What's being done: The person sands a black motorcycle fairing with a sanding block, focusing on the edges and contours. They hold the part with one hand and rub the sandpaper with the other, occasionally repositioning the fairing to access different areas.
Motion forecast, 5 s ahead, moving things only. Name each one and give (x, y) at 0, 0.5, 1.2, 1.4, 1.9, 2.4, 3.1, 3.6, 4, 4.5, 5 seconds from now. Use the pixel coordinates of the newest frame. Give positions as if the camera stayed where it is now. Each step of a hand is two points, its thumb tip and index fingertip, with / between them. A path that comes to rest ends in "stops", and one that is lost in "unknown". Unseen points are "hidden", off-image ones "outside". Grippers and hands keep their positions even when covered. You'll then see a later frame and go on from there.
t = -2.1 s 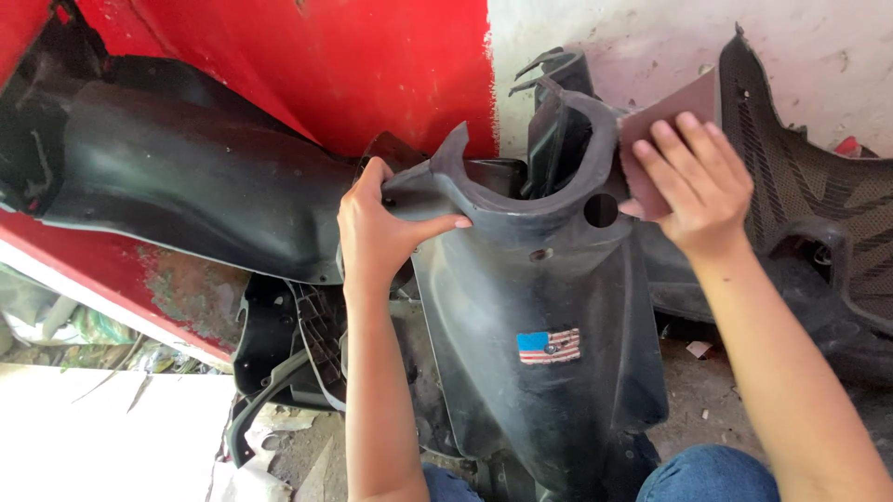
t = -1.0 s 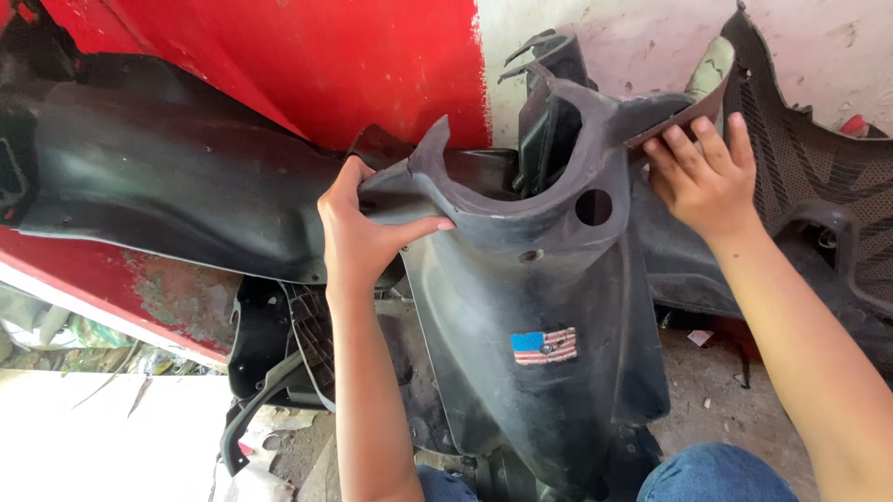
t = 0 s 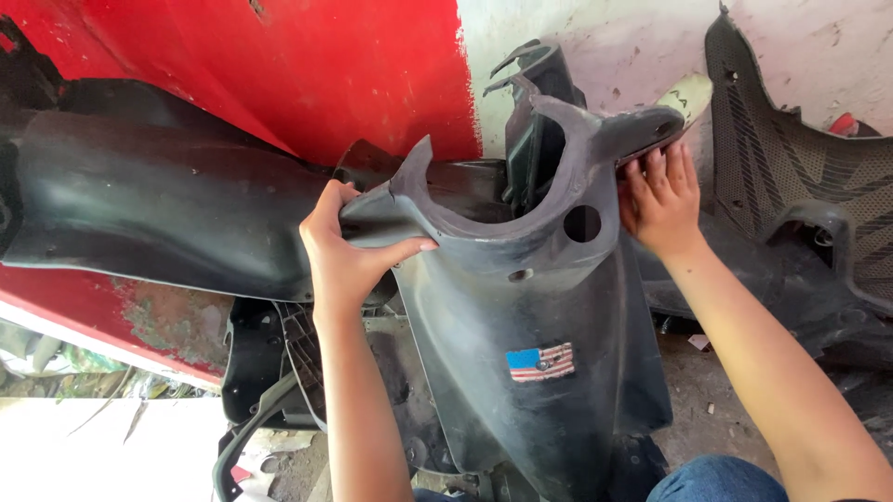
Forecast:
reddish-brown sandpaper sheet: (673, 125) (666, 150) (672, 172) (646, 180) (603, 247) (598, 268) (657, 258) (646, 150) (661, 145) (647, 159) (612, 201)
left hand: (434, 240)/(362, 214) (432, 240)/(364, 211) (431, 234)/(367, 211) (435, 233)/(370, 214) (438, 233)/(372, 215) (436, 236)/(367, 218) (435, 233)/(370, 216) (418, 229)/(363, 207) (405, 227)/(353, 209) (409, 222)/(352, 208) (378, 234)/(308, 196)
right hand: (623, 188)/(629, 157) (629, 196)/(626, 166) (654, 218)/(658, 182) (618, 239)/(616, 195) (573, 279)/(579, 240) (555, 302)/(575, 250) (683, 265)/(700, 238) (612, 191)/(607, 171) (606, 212)/(607, 173) (603, 219)/(603, 181) (601, 240)/(599, 194)

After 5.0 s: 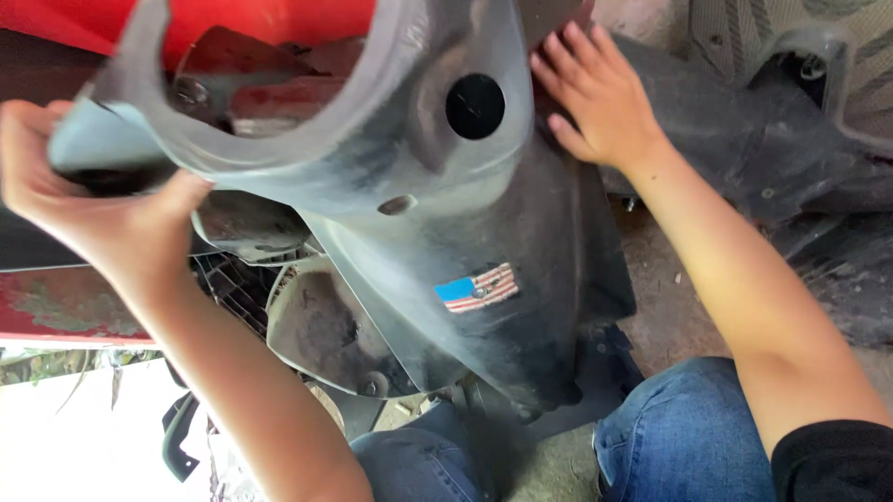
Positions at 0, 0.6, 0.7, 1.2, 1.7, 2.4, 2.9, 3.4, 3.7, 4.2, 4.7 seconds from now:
black motorcycle fairing with flag sticker: (441, 230) (424, 213) (426, 212) (427, 208) (432, 203) (399, 245) (393, 253) (391, 267) (407, 248) (412, 247) (423, 234)
reddish-brown sandpaper sheet: (555, 59) (534, 74) (538, 70) (567, 46) (573, 51) (604, 197) outside (361, 123) (363, 127) (355, 137) (338, 154)
left hand: (208, 174)/(77, 135) (167, 130)/(127, 104) (168, 128)/(124, 107) (194, 147)/(48, 100) (211, 139)/(91, 114) (229, 140)/(125, 133) (230, 145)/(133, 147) (254, 146)/(172, 144) (218, 122)/(179, 116) (210, 164)/(164, 127) (211, 157)/(195, 146)
right hand: (547, 118)/(536, 52) (548, 117)/(539, 55) (554, 117)/(540, 53) (560, 126)/(542, 63) (574, 143)/(548, 74) (611, 194)/(599, 161) outside (343, 180)/(309, 116) (340, 184)/(294, 113) (331, 207)/(309, 94) (320, 231)/(289, 144)

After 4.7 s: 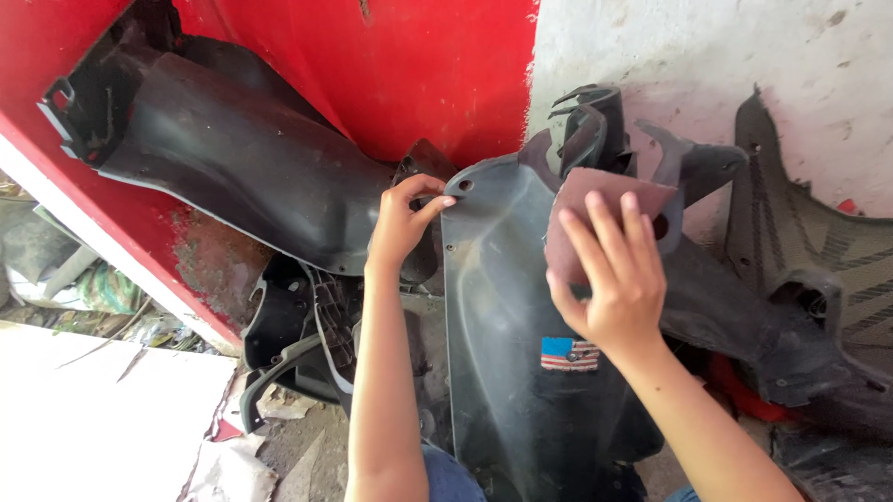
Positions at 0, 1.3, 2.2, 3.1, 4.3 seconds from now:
reddish-brown sandpaper sheet: (607, 223) (507, 169) (506, 190) (489, 169) (477, 235)
left hand: (453, 199)/(442, 189) (459, 197)/(449, 189) (452, 195)/(444, 185) (446, 206)/(450, 195) (489, 197)/(477, 181)
right hand: (565, 259)/(578, 208) (496, 173)/(528, 136) (490, 231)/(484, 168) (448, 211)/(471, 161) (437, 263)/(452, 226)

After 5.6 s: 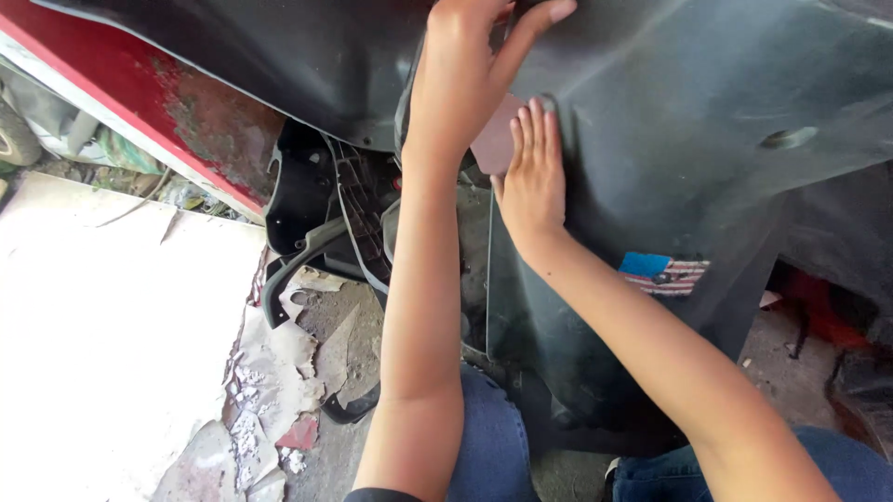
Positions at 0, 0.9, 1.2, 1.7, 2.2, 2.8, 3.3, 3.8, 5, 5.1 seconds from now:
reddish-brown sandpaper sheet: (505, 137) (512, 150) (523, 163) (543, 156) (534, 183) (540, 204) (547, 175) (533, 154) (642, 153) (682, 113)
left hand: (560, 10)/(521, 14) (548, 11)/(509, 17) (547, 15)/(510, 16) (544, 10)/(508, 1) (546, 11)/outside (543, 13)/outside (543, 13)/outside (541, 11)/outside (536, 1)/outside outside
right hand: (497, 180)/(520, 119) (516, 200)/(521, 129) (502, 219)/(529, 154) (522, 210)/(527, 155) (519, 222)/(516, 175) (531, 250)/(517, 204) (526, 225)/(522, 171) (512, 196)/(518, 138) (611, 198)/(611, 139) (633, 164)/(643, 100)

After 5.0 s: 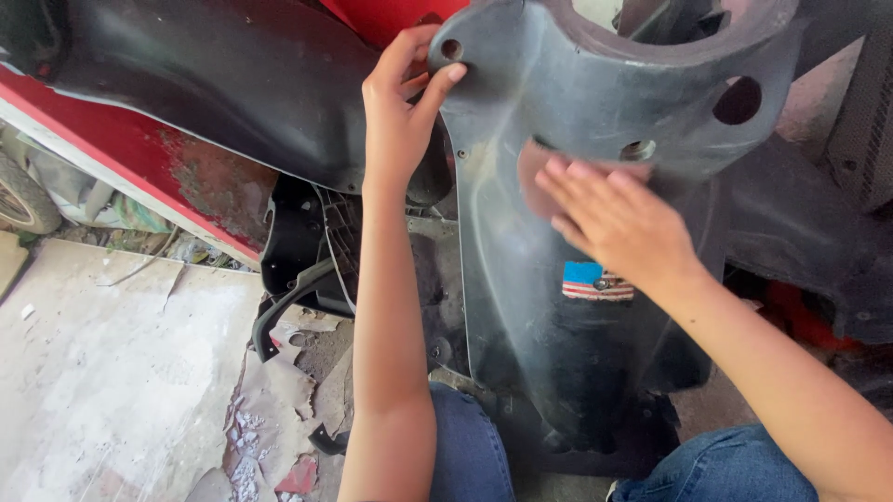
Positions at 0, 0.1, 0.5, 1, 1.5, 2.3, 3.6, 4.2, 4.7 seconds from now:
reddish-brown sandpaper sheet: (575, 181) (600, 145) (608, 112) (622, 75) (570, 133) (648, 126) (575, 124) (535, 239) (571, 239)
left hand: (460, 65)/(445, 36) (461, 64)/(447, 41) (461, 62)/(445, 42) (467, 63)/(451, 47) (469, 69)/(450, 51) (458, 63)/(444, 48) (454, 66)/(441, 52) stops
right hand: (556, 223)/(545, 171) (568, 191)/(564, 137) (568, 165)/(566, 107) (564, 142)/(558, 85) (539, 186)/(527, 144) (602, 186)/(592, 127) (546, 167)/(524, 123) (562, 254)/(524, 228) (583, 274)/(552, 244)

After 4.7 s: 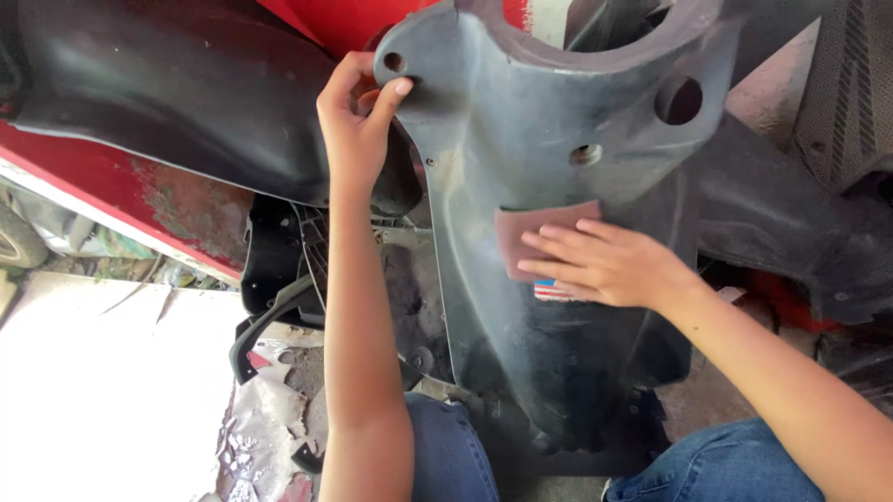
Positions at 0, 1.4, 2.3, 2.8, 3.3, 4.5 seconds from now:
reddish-brown sandpaper sheet: (547, 240) (640, 131) (615, 114) (629, 135) (603, 196) (555, 216)
right hand: (562, 273)/(528, 246) (598, 211)/(580, 168) (576, 198)/(547, 161) (603, 191)/(581, 156) (592, 237)/(580, 196) (545, 260)/(522, 224)

